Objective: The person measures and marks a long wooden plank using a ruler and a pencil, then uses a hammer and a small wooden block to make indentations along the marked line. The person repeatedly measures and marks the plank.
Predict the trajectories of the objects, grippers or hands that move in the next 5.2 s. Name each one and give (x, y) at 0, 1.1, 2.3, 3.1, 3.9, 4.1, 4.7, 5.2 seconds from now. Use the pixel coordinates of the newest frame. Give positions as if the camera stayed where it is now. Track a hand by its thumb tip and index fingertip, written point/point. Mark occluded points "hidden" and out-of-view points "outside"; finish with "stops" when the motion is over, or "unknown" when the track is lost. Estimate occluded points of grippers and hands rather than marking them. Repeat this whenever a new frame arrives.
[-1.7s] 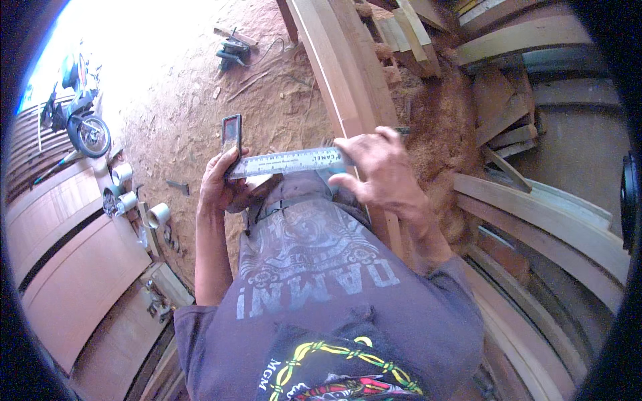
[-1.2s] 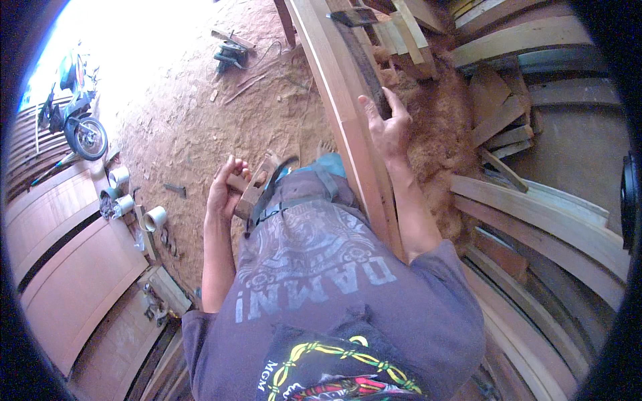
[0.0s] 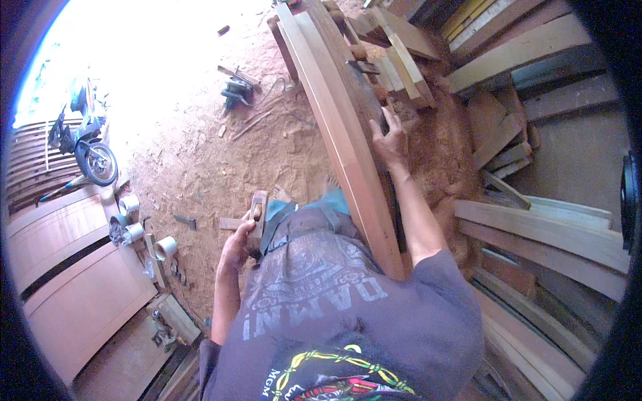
metal try square with red and black handle: (368, 92) (370, 68) (343, 35) stops
small wooden hand plane with crossbar: (256, 219) (242, 185) (247, 151) (260, 152) (260, 146) (259, 147) (256, 152) (253, 154)
hammer with dark handle: hidden hidden (407, 194) (413, 194) (336, 157) (333, 160) (338, 158) (344, 159)
left hand: (252, 223)/(256, 210) (237, 186)/(249, 182) (241, 153)/(253, 151) (253, 154)/(265, 152) (244, 147)/(271, 139) (243, 149)/(269, 142) (242, 155)/(266, 149) (246, 167)/(260, 163)
right hand: (372, 119)/(383, 107) (368, 98)/(384, 84) (402, 200)/(415, 187) (406, 192)/(404, 186) (320, 165)/(316, 169) (320, 168)/(317, 175) (329, 161)/(322, 175) (337, 163)/(337, 161)

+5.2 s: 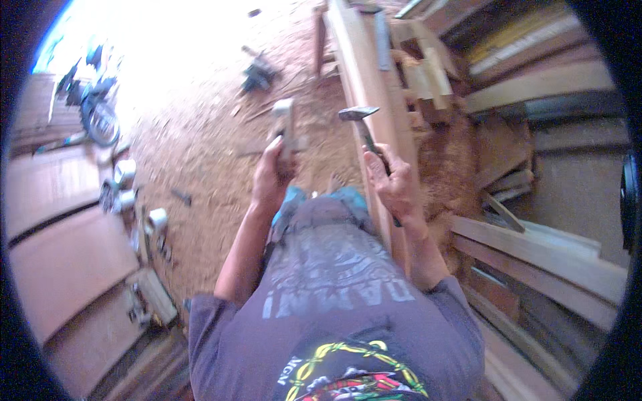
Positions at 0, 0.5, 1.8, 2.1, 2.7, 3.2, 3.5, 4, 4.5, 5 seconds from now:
small wooden hand plane with crossbar: (284, 130) (300, 140) (389, 36) (352, 7) (355, 17) (394, 31) (436, 80) (437, 97) (437, 76) (414, 143)
hammer with dark handle: (373, 152) (410, 177) (412, 172) stops
left hand: (275, 142)/(288, 141) (290, 152)/(296, 147) (380, 75)/(346, 55) (378, 87)/(344, 64) (375, 91)/(345, 60) (370, 85)/(341, 58) (373, 82)/(342, 61) (331, 105)/(333, 87) (312, 34)/(320, 13) (327, 25)/(346, 17)
right hand: (371, 153)/(369, 153) (405, 184)/(413, 174) (380, 38)/(394, 26) (342, 11)/(358, 2) (343, 22)/(361, 9) (385, 26)/(401, 28) (449, 78)/(453, 77) (457, 99)/(452, 87) (450, 67)/(474, 89) (424, 135)/(433, 174)

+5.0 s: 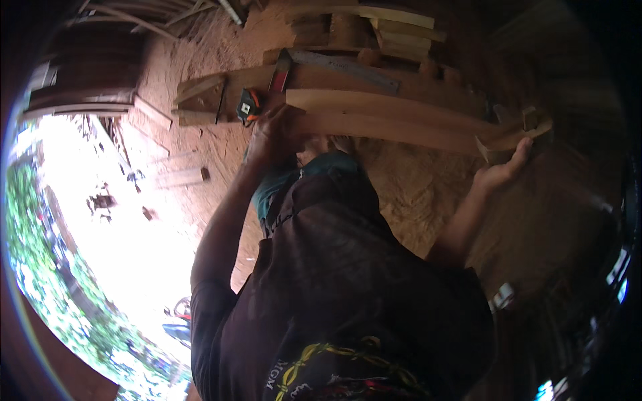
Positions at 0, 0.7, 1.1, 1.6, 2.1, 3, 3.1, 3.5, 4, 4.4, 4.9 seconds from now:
small wooden hand plane with crossbar: (514, 135) (352, 156) (326, 151) (348, 152) (316, 148) (387, 162) (395, 198) (364, 220) (466, 226) (500, 222) (547, 187)
left hand: (313, 137)/(302, 110) (282, 132)/(309, 113) (283, 128)/(317, 113) (281, 122)/(320, 113) (281, 123)/(318, 113) (288, 126)/(317, 111) (287, 123)/(310, 103) (242, 107)/(252, 93) (418, 119)/(433, 103) (494, 153)/(517, 134) (492, 157)/(507, 143)
right hand: (526, 139)/(537, 135) (333, 138)/(371, 158) (313, 131)/(353, 155) (333, 130)/(375, 157) (303, 127)/(346, 150) (384, 147)/(413, 158) (395, 186)/(418, 199) (376, 221)/(385, 226) (481, 227)/(475, 232) (514, 220)/(511, 226) (550, 177)/(555, 188)

